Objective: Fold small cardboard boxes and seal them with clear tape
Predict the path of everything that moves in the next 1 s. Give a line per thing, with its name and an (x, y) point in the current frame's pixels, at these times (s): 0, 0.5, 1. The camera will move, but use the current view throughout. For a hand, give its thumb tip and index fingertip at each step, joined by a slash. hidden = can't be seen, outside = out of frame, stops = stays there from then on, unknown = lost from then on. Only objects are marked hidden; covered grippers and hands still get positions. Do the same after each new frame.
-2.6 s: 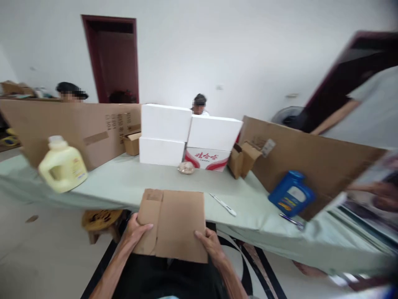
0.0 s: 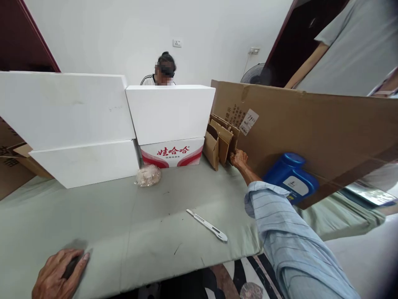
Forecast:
left hand: (84, 260)/(83, 255) (84, 251)/(85, 250) (83, 249)/(85, 247)
right hand: (231, 154)/(230, 154) (227, 159)/(230, 152) (213, 174)/(213, 172)

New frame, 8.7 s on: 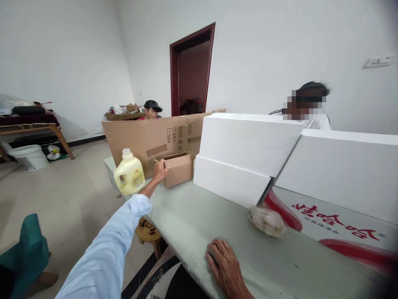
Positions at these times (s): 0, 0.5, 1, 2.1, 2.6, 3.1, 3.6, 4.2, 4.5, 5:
small brown cardboard box: (177, 169) (206, 248) (210, 265) outside outside outside outside outside outside outside
strip of clear tape: hidden hidden hidden outside (220, 286) (214, 288) (213, 290) (208, 276) (208, 279) (226, 274)
left hand: (168, 168)/(167, 166) (171, 233)/(169, 229) (171, 247)/(175, 223) outside/(200, 262) outside/(194, 254) outside/(193, 259) outside/(192, 258) outside/(195, 266) outside/(195, 266) outside/(195, 268)
right hand: (209, 252)/(207, 251) (221, 280)/(236, 241) outside/(246, 256) outside outside/(262, 295) (221, 294)/(217, 268) (214, 297)/(209, 284) (214, 284)/(211, 286) (213, 279)/(213, 282) (223, 264)/(225, 261)

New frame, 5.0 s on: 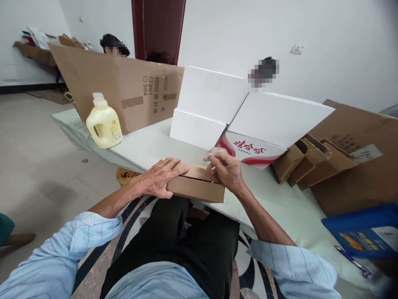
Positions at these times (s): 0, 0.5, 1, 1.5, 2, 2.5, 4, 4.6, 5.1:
small brown cardboard box: (195, 184) (191, 173) (193, 172) (195, 175) (194, 175) (196, 178) (191, 190) (200, 194) (205, 191)
strip of clear tape: (208, 162) (236, 159) (226, 153) hidden hidden hidden hidden hidden hidden
left hand: (169, 191)/(187, 171) (167, 180)/(186, 161) (167, 178)/(188, 160) (170, 179)/(190, 161) (170, 179)/(189, 161) (170, 180)/(191, 161) (174, 194)/(186, 174) (165, 195)/(171, 174) (180, 183)/(172, 163)
right hand: (209, 155)/(207, 159) (241, 155)/(237, 160) (228, 151)/(226, 154) (221, 157)/(220, 157) (217, 159)/(217, 159) (218, 158)/(218, 160) (211, 206)/(201, 198) (219, 204)/(228, 185) (229, 199)/(241, 184)

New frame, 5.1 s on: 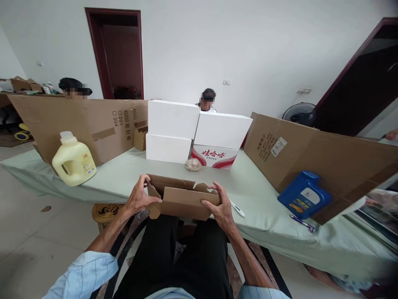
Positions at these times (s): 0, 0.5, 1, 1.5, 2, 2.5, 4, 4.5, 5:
small brown cardboard box: (183, 199) (181, 201) (182, 201) (191, 198) (187, 199) (200, 203) (247, 158) (246, 160) hidden
left hand: (161, 198)/(150, 181) (162, 186)/(148, 173) (157, 187)/(156, 183) (161, 197)/(160, 185) (160, 192)/(157, 187) (168, 192)/(163, 197) stops
right hand: (202, 200)/(209, 185) (201, 209)/(200, 208) (211, 202)/(206, 202) (217, 211)/(218, 218) (216, 228)/(213, 233) (231, 232)/(227, 237) (243, 168)/(246, 171) (241, 170)/(240, 170) unknown

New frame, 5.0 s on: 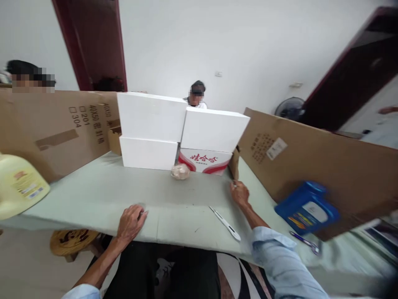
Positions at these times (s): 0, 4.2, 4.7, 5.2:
small brown cardboard box: (115, 140) (121, 141) (108, 148) (107, 180)
left hand: (146, 211)/(144, 215) (122, 143)/(120, 138) (94, 153)/(99, 154) (74, 207)/(82, 205)

